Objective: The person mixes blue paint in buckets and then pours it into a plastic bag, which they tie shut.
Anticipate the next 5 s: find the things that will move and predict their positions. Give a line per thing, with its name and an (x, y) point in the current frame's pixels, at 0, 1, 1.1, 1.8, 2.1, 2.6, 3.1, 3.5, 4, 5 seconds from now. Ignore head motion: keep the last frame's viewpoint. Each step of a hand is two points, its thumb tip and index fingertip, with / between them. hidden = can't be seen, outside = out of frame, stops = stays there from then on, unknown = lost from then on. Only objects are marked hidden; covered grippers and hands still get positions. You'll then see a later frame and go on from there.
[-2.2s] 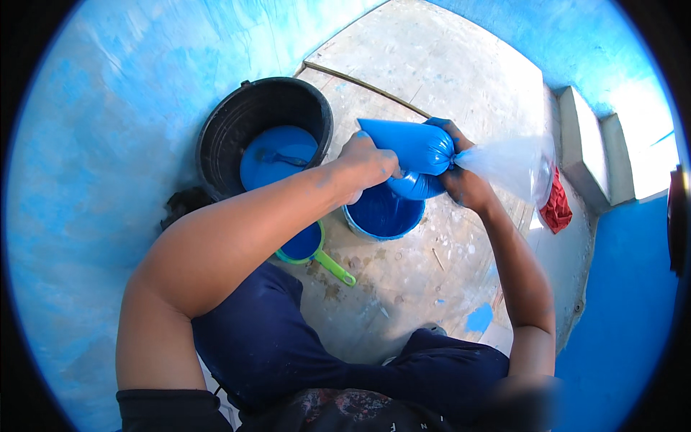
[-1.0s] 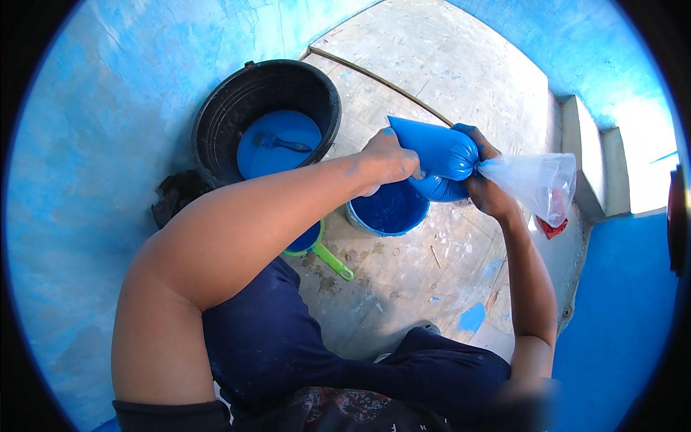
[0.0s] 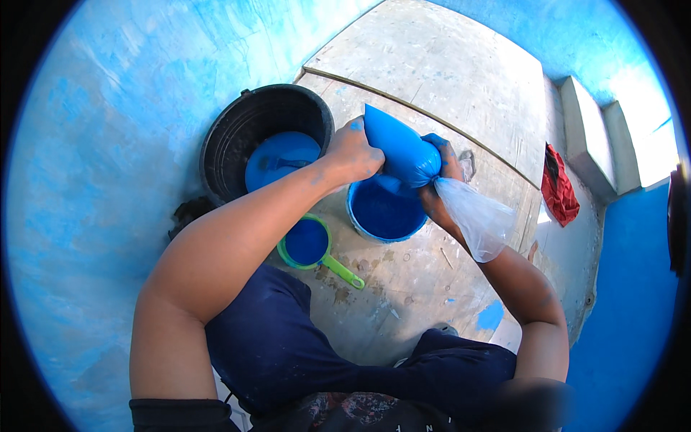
clear plastic bag of blue paint: (404, 153) (412, 165) (414, 161) (407, 168) (404, 168) (409, 160) (421, 159) (424, 148) (430, 142) (420, 142)
left hand: (373, 156)/(369, 136) (384, 174)/(385, 174) (386, 172)/(386, 173) (381, 182)/(378, 176) (381, 184)/(374, 167) (386, 178)/(382, 161) (399, 183)/(383, 148) (421, 181)/(401, 141) (424, 172)/(416, 147) (422, 162)/(419, 153)
right hand: (418, 173)/(424, 139) (428, 170)/(426, 135) (428, 168)/(426, 134) (422, 176)/(418, 143) (422, 169)/(417, 138) (426, 168)/(422, 138) (437, 161)/(432, 134) (446, 153)/(443, 122) (451, 149)/(448, 114) (421, 178)/(433, 129)

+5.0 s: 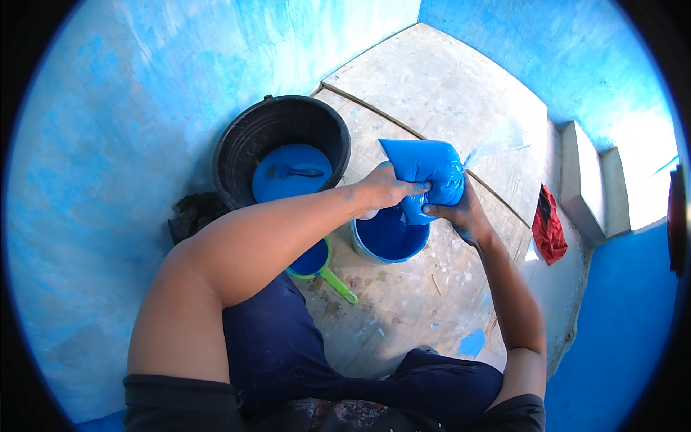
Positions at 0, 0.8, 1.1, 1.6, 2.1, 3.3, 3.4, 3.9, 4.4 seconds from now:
clear plastic bag of blue paint: (430, 173) (429, 165) (428, 166) (424, 169) (422, 168) (420, 162) (421, 160) (407, 161) (421, 167)
left hand: (430, 191)/(427, 182) (424, 206)/(420, 170) (422, 209)/(422, 170) (418, 212)/(418, 176) (415, 210)/(421, 180) (410, 214)/(424, 183) (415, 208)/(427, 181) (415, 203)/(419, 184) (416, 199)/(413, 182)
right hand: (427, 206)/(443, 162) (424, 195)/(453, 159) (423, 195)/(451, 159) (420, 194)/(452, 156) (419, 193)/(450, 154) (418, 186)/(448, 147) (418, 184)/(448, 145) (408, 185)/(432, 152) (414, 184)/(436, 165)

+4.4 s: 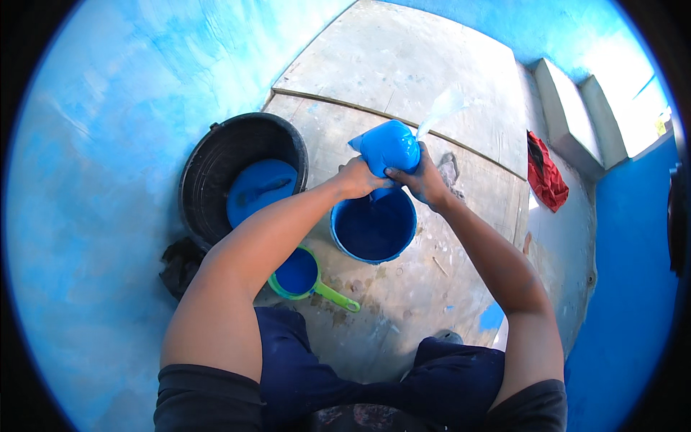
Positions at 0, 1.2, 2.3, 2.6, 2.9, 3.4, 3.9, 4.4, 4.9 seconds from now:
clear plastic bag of blue paint: (388, 150) (381, 165) (377, 161) (376, 161) (377, 160) (376, 159) (377, 158) (379, 165) (374, 178)
left hand: (391, 186)/(384, 168) (377, 189)/(359, 184) (370, 183)/(359, 180) (368, 185)/(357, 181) (368, 185)/(358, 182) (369, 186)/(357, 182) (366, 186)/(358, 181) (364, 191)/(356, 181) (369, 209)/(365, 190)
right hand: (384, 172)/(404, 144) (380, 174)/(405, 169) (388, 183)/(382, 154) (388, 183)/(381, 154) (389, 185)/(381, 154) (391, 182)/(376, 165) (387, 183)/(381, 173) (388, 187)/(383, 181) (396, 176)/(388, 174)

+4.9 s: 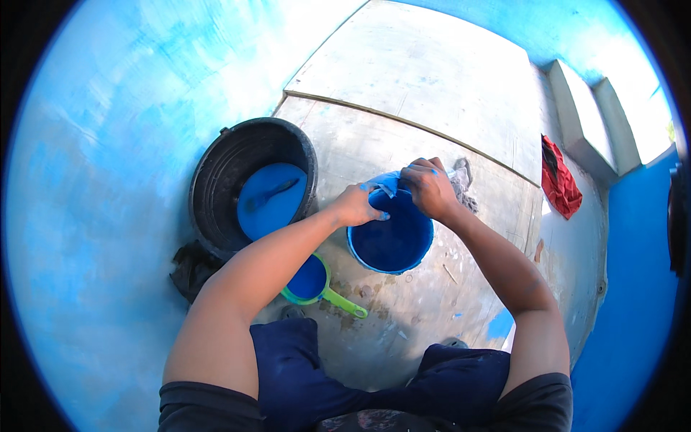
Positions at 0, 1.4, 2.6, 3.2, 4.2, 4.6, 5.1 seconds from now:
clear plastic bag of blue paint: (389, 184) (255, 342) (252, 257) (250, 259) (237, 268) stops
paintbrush: (271, 193) (271, 193) (271, 193) (271, 193) (302, 185) (270, 201) (274, 190)
black plastic bag: (193, 269) (222, 273) (228, 247) (233, 247) (212, 253) stops
left hand: (383, 214)/(379, 196) (207, 289)/(209, 259) (247, 264)/(243, 243) (249, 259)/(252, 239) (217, 214)/(207, 204) (226, 227)/(219, 216) (274, 206)/(280, 197)
right hand: (410, 183)/(403, 180) (262, 320)/(264, 317) (258, 240)/(265, 237) (258, 257)/(260, 247) (303, 188)/(299, 178) (299, 187)/(294, 188) (286, 187)/(294, 177)

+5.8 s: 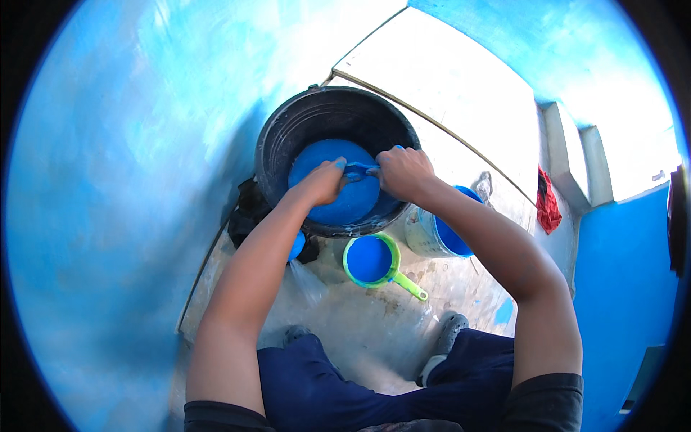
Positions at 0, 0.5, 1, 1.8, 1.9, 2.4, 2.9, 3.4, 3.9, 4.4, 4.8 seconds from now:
paintbrush: (361, 171) (446, 167) (521, 192) (520, 218) (509, 226) (459, 227) (445, 231) (442, 239) (440, 239) (451, 217) (446, 217)
small white paint bucket with blue interior: (446, 225) (446, 225) (451, 221) (471, 237) (471, 241) (461, 237) stops
left hand: (342, 181)/(341, 170) (376, 160)/(382, 144) (424, 202)/(420, 177) (457, 219)/(456, 205) (456, 222)/(458, 205) (443, 216)/(446, 203) stops
right hand: (379, 172)/(388, 172) (470, 180)/(472, 178) (531, 209)/(529, 199) (530, 222)/(528, 214) (518, 225)/(514, 217) (461, 240)/(459, 236) (450, 243)/(449, 238) (446, 246)/(444, 244) (445, 241)/(444, 238) (453, 227)/(451, 222) (446, 229)/(445, 223)

